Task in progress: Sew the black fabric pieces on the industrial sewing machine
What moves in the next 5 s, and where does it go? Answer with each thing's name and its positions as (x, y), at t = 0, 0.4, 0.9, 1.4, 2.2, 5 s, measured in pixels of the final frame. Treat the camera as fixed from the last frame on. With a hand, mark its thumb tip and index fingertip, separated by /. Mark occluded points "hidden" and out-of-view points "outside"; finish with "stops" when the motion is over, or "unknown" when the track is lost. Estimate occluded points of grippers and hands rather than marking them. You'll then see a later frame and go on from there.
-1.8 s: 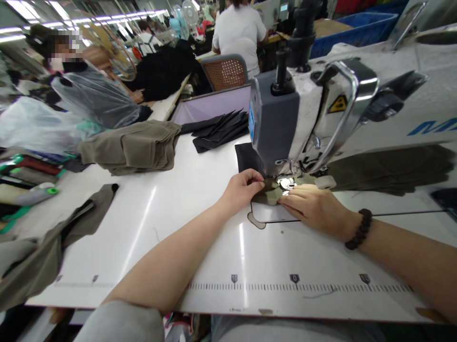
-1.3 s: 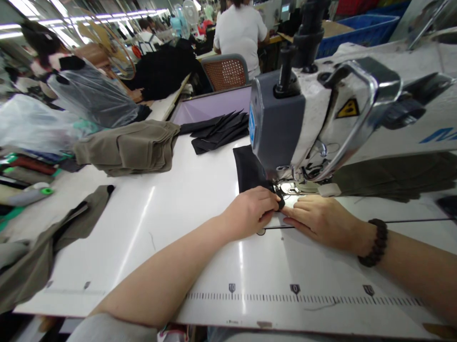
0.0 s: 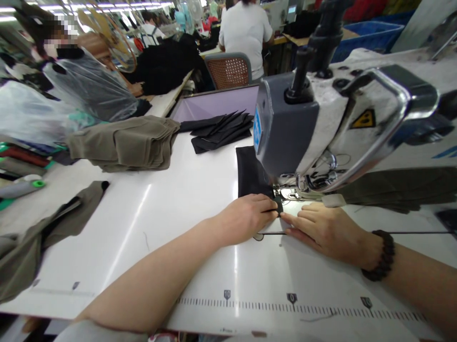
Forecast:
black fabric piece: (253, 179) (252, 177) (250, 170) (249, 169) (230, 209) hidden
left hand: (277, 220)/(277, 219) (275, 214)/(275, 212) (265, 205)/(272, 202) (266, 205)/(272, 202) (271, 230)/(267, 214) unknown
right hand: (287, 229)/(285, 220) (286, 220)/(282, 213) (285, 217)/(280, 206) (285, 215)/(282, 207) unknown

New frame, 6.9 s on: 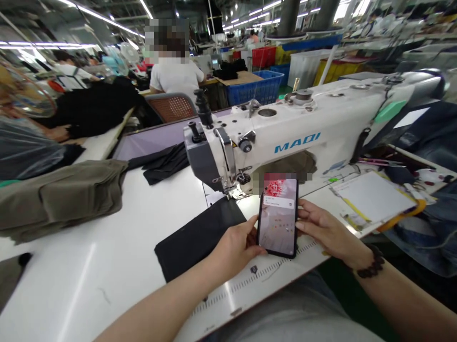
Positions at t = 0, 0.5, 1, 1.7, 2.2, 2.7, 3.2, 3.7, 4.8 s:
left hand: (265, 251)/(267, 224) (266, 255)/(264, 221) (266, 255)/(261, 218) (266, 256)/(262, 217) (265, 256)/(261, 218) (264, 255)/(261, 217) (266, 255)/(265, 225) stops
right hand: (294, 223)/(283, 202) (277, 237)/(278, 204) (287, 205)/(285, 211) (275, 218)/(277, 201) (269, 233)/(279, 189) (283, 237)/(280, 189) (289, 216)/(283, 190) (294, 213)/(290, 192) (295, 212)/(289, 192)

